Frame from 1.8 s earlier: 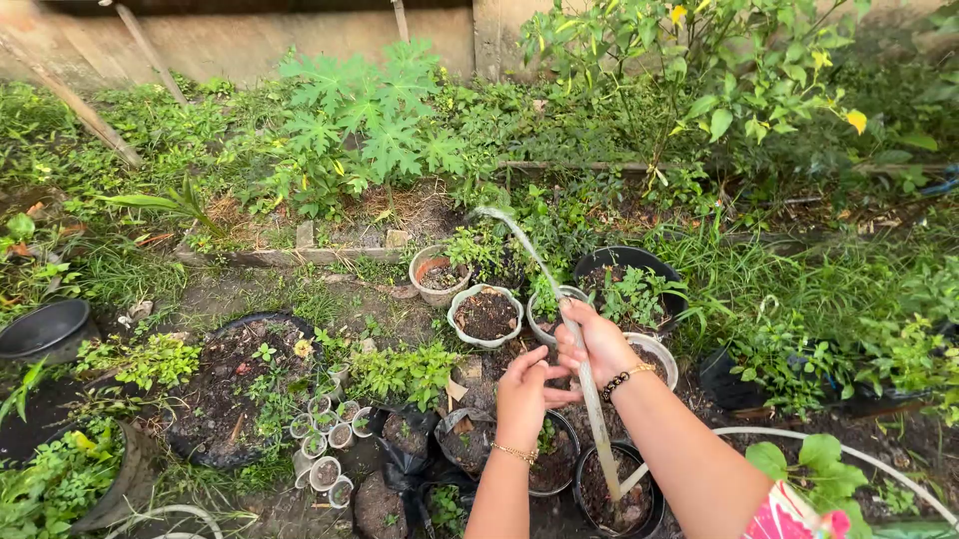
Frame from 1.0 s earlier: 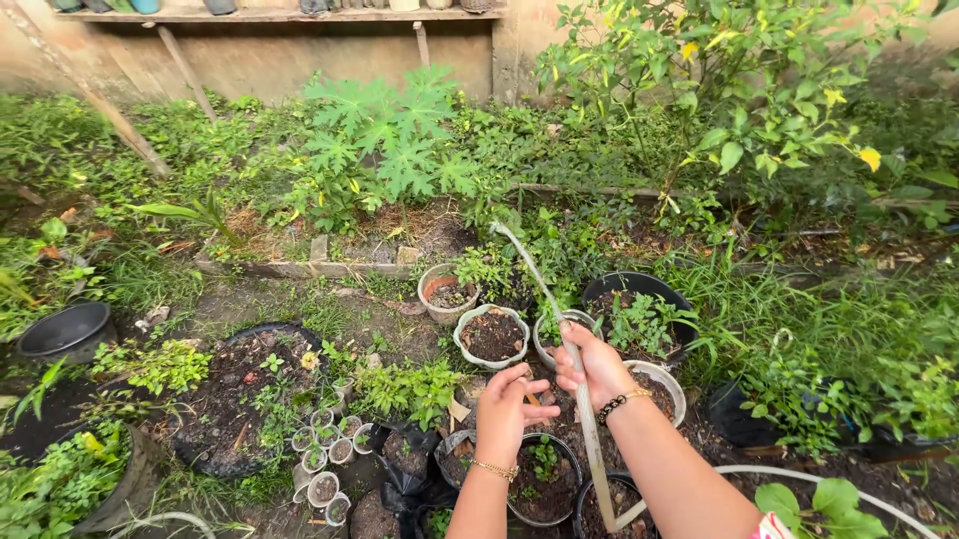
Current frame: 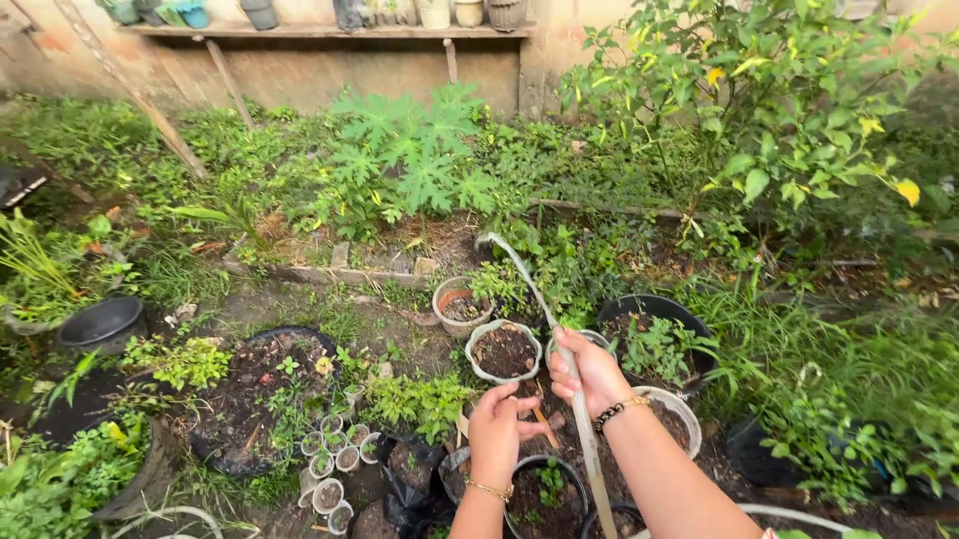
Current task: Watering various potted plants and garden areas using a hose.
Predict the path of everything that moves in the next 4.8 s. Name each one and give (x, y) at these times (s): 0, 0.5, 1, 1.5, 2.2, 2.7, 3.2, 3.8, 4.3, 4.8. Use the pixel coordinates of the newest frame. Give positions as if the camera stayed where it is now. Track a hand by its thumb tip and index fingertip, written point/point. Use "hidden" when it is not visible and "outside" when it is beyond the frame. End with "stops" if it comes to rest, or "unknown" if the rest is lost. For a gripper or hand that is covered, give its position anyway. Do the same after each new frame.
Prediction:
translucent garden hose: (581, 415) (583, 385) (579, 373) (572, 381) (552, 384) (559, 386) (554, 384) (571, 392) (575, 390) (560, 387)
left hand: (508, 397)/(515, 383) (503, 382)/(505, 367) (501, 379)/(502, 364) (502, 371)/(505, 358) (494, 374)/(496, 361) (498, 372)/(502, 359) (496, 367)/(500, 357) (503, 365)/(507, 352) (508, 365)/(511, 354) (488, 366)/(493, 355)
right hand: (559, 330)/(561, 337) (563, 305)/(563, 311) (563, 305)/(564, 310) (555, 314)/(559, 319) (529, 329)/(529, 330) (535, 326)/(536, 332) (530, 322)/(531, 325) (542, 322)/(545, 331) (544, 328)/(545, 333) (523, 325)/(524, 331)

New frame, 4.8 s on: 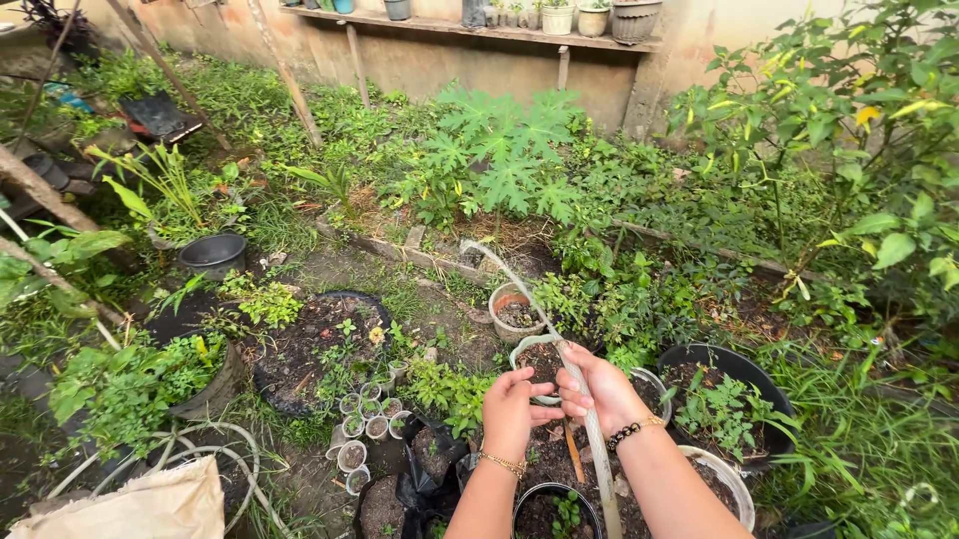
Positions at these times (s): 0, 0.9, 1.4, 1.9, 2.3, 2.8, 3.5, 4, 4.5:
left hand: (523, 381)/(531, 370) (513, 381)/(521, 372) (508, 377)/(518, 367) (504, 375)/(514, 365) (508, 374)/(518, 365) (509, 373)/(518, 365) (513, 378)/(521, 367) (514, 378)/(524, 366) (522, 380)/(531, 370)
right hand: (568, 348)/(568, 354) (564, 344)/(565, 351) (567, 340)/(567, 347) (564, 340)/(565, 345) (567, 341)/(568, 348) (567, 344)/(570, 352) (586, 342)/(587, 346) (587, 343)/(589, 347) (604, 350)/(604, 354)

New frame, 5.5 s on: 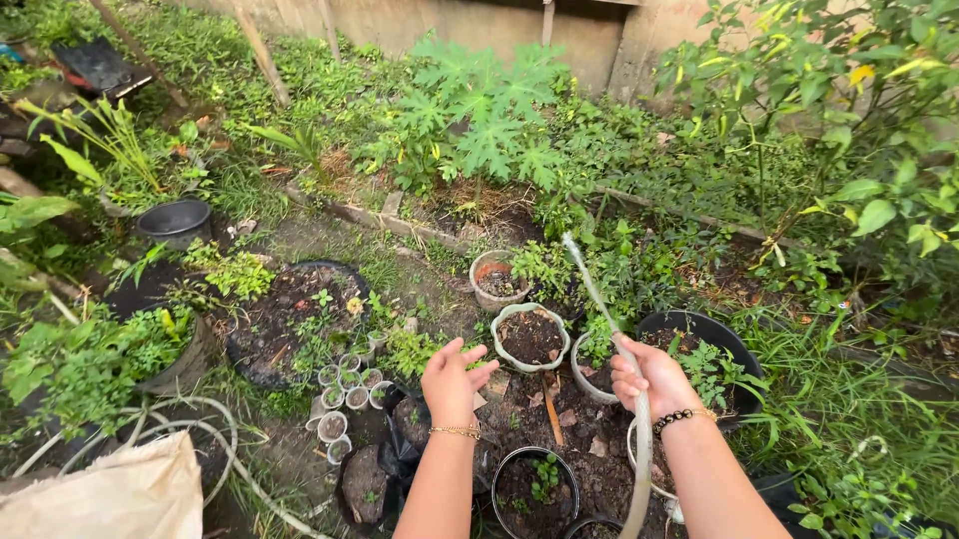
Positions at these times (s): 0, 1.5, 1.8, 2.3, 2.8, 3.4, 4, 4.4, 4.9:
translucent garden hose: (643, 415) (663, 437) (677, 449) (661, 462) (601, 470) (591, 463) (598, 470) (599, 471) (598, 478)
left hand: (457, 355)/(460, 340) (464, 364)/(461, 350) (474, 364)/(472, 349) (467, 359)/(466, 346) (378, 362)/(377, 350) (362, 385)/(367, 376) (396, 387)/(402, 373) stops
right hand: (625, 337)/(620, 343) (636, 363)/(637, 369) (651, 380)/(654, 389) (623, 384)/(625, 393) (546, 409)/(552, 416) (546, 406)/(552, 415) (557, 419)/(561, 426) (556, 420)/(561, 428) (553, 429)/(558, 431)

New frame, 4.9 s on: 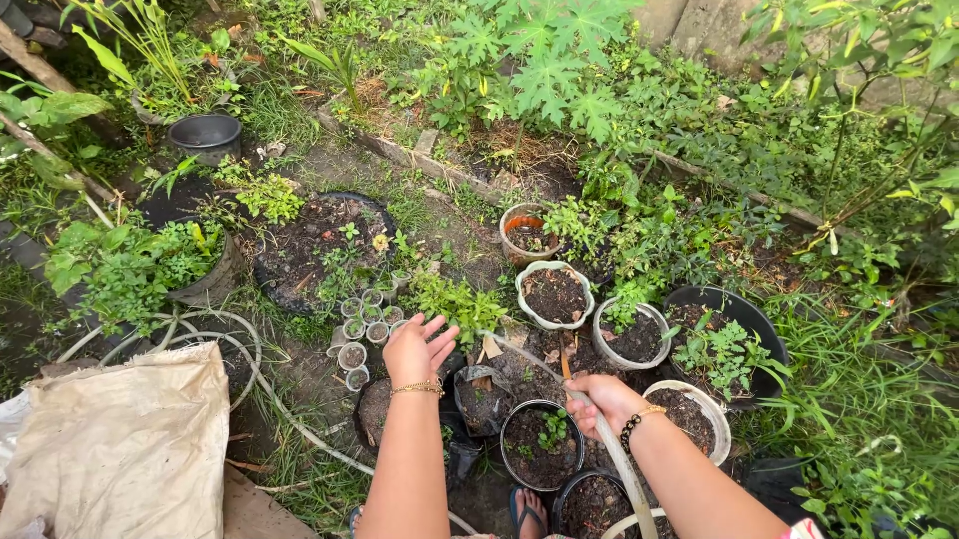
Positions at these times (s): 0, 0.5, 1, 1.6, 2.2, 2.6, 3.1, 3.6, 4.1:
right hand: (569, 385)/(574, 387) (567, 384)/(573, 389) (561, 380)/(565, 384) (559, 375)/(563, 381) (561, 366)/(562, 373) (563, 376)/(569, 382) (575, 373)/(578, 382) (569, 377)/(567, 385) (563, 376)/(558, 376)

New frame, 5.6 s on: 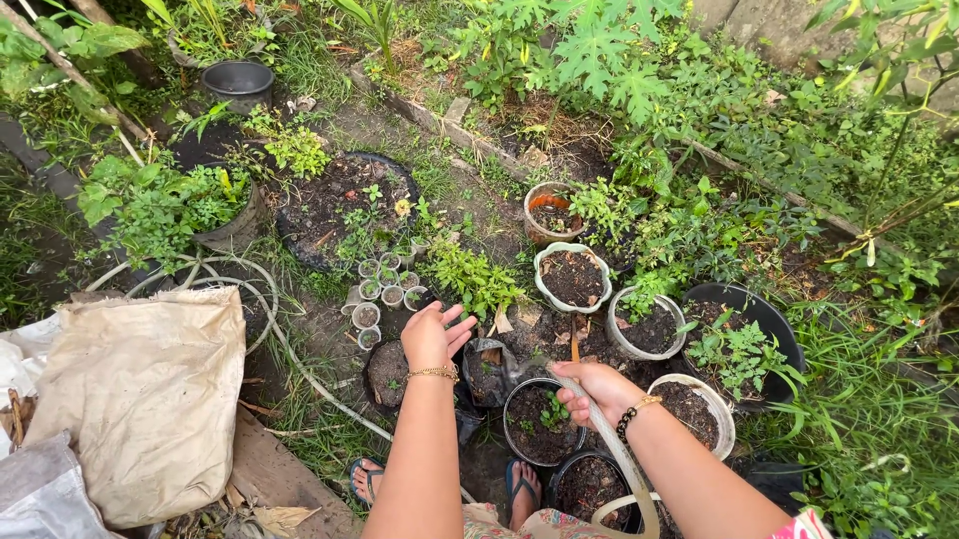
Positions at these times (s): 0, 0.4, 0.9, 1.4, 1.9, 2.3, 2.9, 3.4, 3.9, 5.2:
translucent garden hose: (602, 424) (594, 426) (586, 429) (599, 423) (594, 417) (589, 410) (577, 403) (552, 389) (528, 374) (494, 322)
left hand: (434, 312)/(439, 302) (431, 314)/(436, 302) (429, 310)/(434, 302) (432, 311)/(437, 301) (428, 311)/(432, 302) (422, 313)/(428, 304) (411, 313)/(416, 302) (380, 316)/(385, 305) (358, 312)/(364, 302) (360, 277)/(366, 274)
right hand: (557, 367)/(558, 372) (544, 371)/(550, 377) (532, 376)/(536, 381) (555, 367)/(558, 374) (553, 359)/(550, 358) (547, 351)/(547, 352) (532, 344)/(530, 341) (506, 332)/(504, 328) (480, 313)/(477, 313) (450, 263)/(449, 266)

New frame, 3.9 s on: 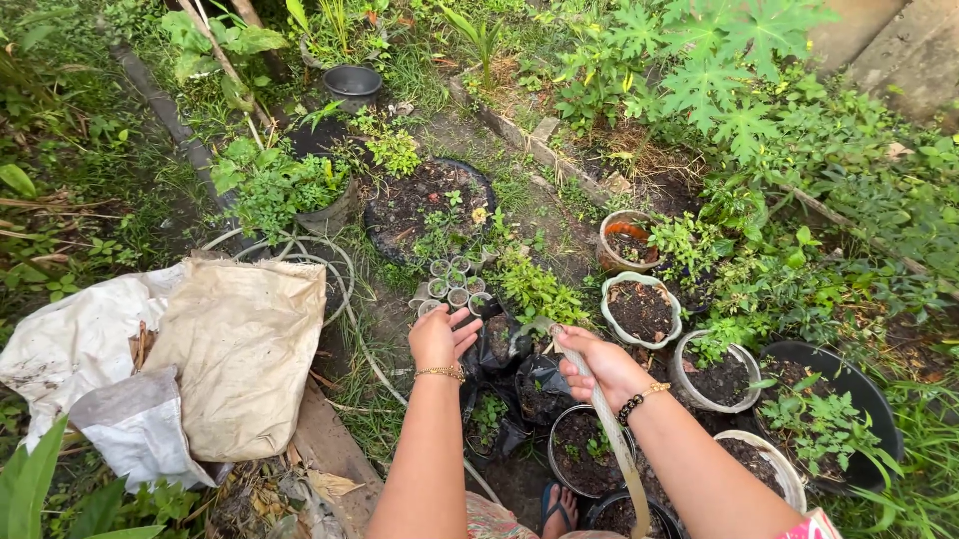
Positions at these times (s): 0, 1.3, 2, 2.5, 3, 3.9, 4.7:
translucent garden hose: (602, 406) (573, 346) (584, 348) (590, 354) (609, 377) (606, 386) (612, 389)
left hand: (441, 313)/(446, 304) (445, 280)/(449, 278) (455, 287)/(460, 284) (452, 292)/(456, 290) (464, 307)/(467, 300) (463, 320)/(466, 309) (461, 321)/(465, 313)
right hand: (561, 335)/(558, 335) (538, 281)/(536, 284) (553, 281)/(552, 285) (559, 287)/(558, 290) (573, 300)/(564, 300) (561, 300)/(548, 298) (568, 304)/(540, 302)

